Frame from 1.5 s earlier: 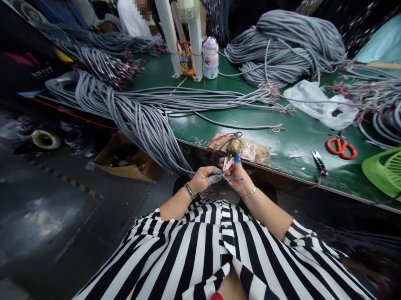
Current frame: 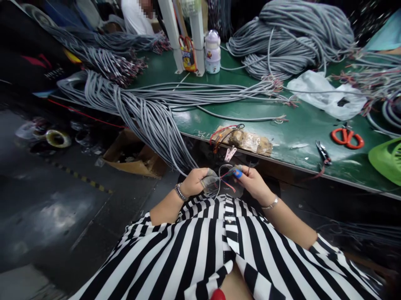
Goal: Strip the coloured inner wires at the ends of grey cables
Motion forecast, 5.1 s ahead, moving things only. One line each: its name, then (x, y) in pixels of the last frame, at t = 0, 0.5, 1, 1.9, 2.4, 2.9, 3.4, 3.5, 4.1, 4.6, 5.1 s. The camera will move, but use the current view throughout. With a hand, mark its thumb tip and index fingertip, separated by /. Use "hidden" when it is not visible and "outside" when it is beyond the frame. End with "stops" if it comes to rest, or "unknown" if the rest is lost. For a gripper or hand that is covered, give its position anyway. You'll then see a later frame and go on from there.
grey cable with coloured inner wires: (218, 178) (218, 183) (218, 173) (224, 164) (221, 178) (219, 175) (223, 164) (223, 164) (216, 188) (210, 146) hidden
thin black stick: (249, 170) (231, 169) hidden hidden hidden hidden hidden hidden hidden (298, 137) (293, 138)
left hand: (215, 178)/(216, 180) (219, 186)/(217, 187) (217, 175)/(218, 174) (226, 165)/(222, 169) (220, 176)/(219, 180) (218, 177)/(218, 178) (223, 166)/(222, 167) (225, 167)/(222, 168) (215, 186)/(215, 187) (208, 149)/(212, 144) (202, 113)/(197, 111)
right hand: (232, 172)/(232, 178) (219, 184)/(226, 183) (243, 151)/(239, 163) (231, 145)/(229, 156) (243, 148)/(235, 160) (237, 147)/(230, 159) (232, 144)/(226, 156) (231, 144)/(226, 155) (244, 150)/(234, 162) (276, 136)/(270, 137) (272, 136)/(267, 137)

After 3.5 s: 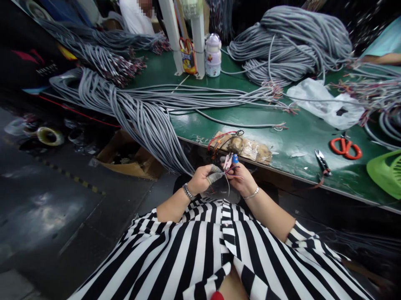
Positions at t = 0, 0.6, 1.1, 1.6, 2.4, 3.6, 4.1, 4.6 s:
grey cable with coloured inner wires: (221, 172) (214, 197) (208, 152) hidden hidden hidden hidden hidden
grey cable with coloured inner wires: hidden hidden hidden hidden (249, 210) (211, 195) (221, 203) (214, 187)
thin black stick: hidden hidden (298, 148) (293, 148) (295, 146) (235, 176) (237, 173) (238, 179)
left hand: (223, 176)/(220, 176) (213, 195)/(212, 195) (206, 156)/(210, 151) (201, 118)/(196, 115) (241, 220)/(246, 213) (211, 199)/(209, 196) (222, 208)/(218, 205) (219, 190)/(211, 185)
right hand: (230, 152)/(225, 162) (243, 158)/(233, 170) (276, 146)/(270, 146) (272, 145)/(266, 145) (271, 146)/(269, 144) (218, 191)/(216, 185) (219, 177)/(220, 175) (218, 189)/(219, 182)

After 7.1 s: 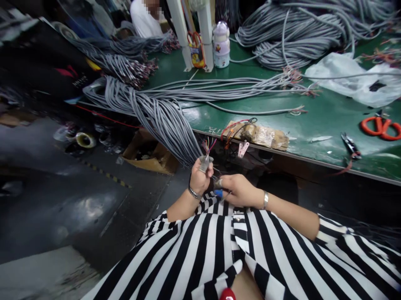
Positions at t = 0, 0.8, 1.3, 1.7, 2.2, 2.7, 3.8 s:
grey cable with coloured inner wires: (206, 159) (216, 164) (234, 160) (237, 160) (236, 171) (230, 171) (235, 173)
left hand: (208, 155)/(209, 160) (214, 166)/(213, 164) (235, 160)/(233, 160) (240, 161)/(236, 163) (236, 171)/(234, 174) (231, 173)/(230, 173) (235, 172)/(234, 174)
right hand: (219, 192)/(222, 194) (239, 161)/(238, 175) (247, 140)/(244, 155) (246, 139)/(243, 151) (255, 141)/(246, 154) (245, 143)/(241, 154) (255, 142)/(243, 153)

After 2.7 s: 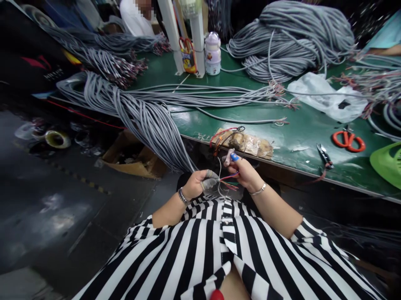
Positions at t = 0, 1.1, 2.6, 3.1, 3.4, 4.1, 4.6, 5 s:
grey cable with coloured inner wires: (218, 180) (223, 182) (225, 188) (219, 182) (216, 177) (222, 165) (225, 167) (223, 172)
thin black stick: hidden hidden (252, 178) (259, 169) hidden hidden hidden hidden
left hand: (218, 182)/(217, 182) (223, 182)/(222, 183) (225, 190)/(224, 190) (218, 184)/(215, 183) (216, 179)/(214, 177) (221, 168)/(220, 164) (225, 170)/(223, 167) (222, 176)/(221, 173)
right hand: (233, 152)/(229, 163) (242, 151)/(231, 162) (234, 181)/(233, 184) (246, 170)/(242, 179) (243, 162)/(237, 175) (235, 145)/(231, 159) (235, 147)/(230, 159) (242, 148)/(233, 160)

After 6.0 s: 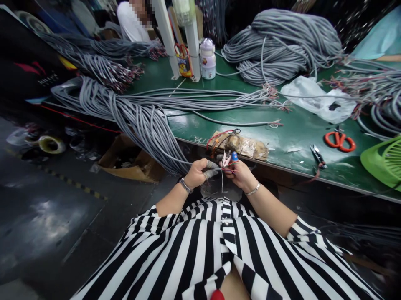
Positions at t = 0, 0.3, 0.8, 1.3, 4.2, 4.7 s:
grey cable with coloured inner wires: (219, 169) (221, 171) (216, 180) (184, 172) (190, 186) (213, 183)
thin black stick: hidden hidden hidden hidden (291, 158) (245, 175)
left hand: (219, 173)/(217, 170) (221, 174)/(219, 172) (216, 186)/(214, 182) (186, 174)/(192, 176) (190, 189)/(192, 191) (215, 187)/(211, 188)
right hand: (230, 151)/(224, 164) (230, 148)/(224, 160) (238, 152)/(227, 162) (233, 159)/(228, 168) (256, 155)/(250, 152) (227, 181)/(224, 179)

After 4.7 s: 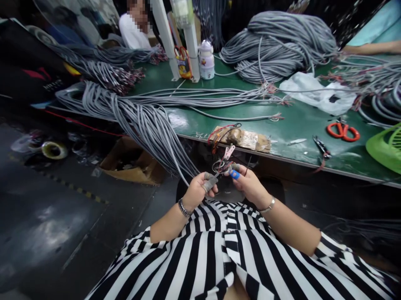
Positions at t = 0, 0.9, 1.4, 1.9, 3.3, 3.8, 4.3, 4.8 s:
grey cable with coloured inner wires: (216, 175) (213, 174) (197, 173) (198, 182) (216, 187) (218, 163) (222, 162) (220, 173)
thin black stick: (248, 165) (237, 170) (229, 168) (219, 166) hidden hidden hidden hidden
left hand: (218, 178)/(214, 182) (213, 177)/(211, 180) (199, 173)/(200, 178) (195, 185)/(198, 186) (214, 192)/(217, 191) (217, 163)/(218, 164) (222, 161)/(222, 164) (220, 172)/(220, 175)
right hand: (230, 171)/(227, 171) (223, 175)/(220, 171) (215, 192)/(216, 195) (203, 173)/(202, 169) (234, 165)/(238, 172) (235, 145)/(230, 159) (232, 142)/(231, 155) (243, 144)/(236, 159)

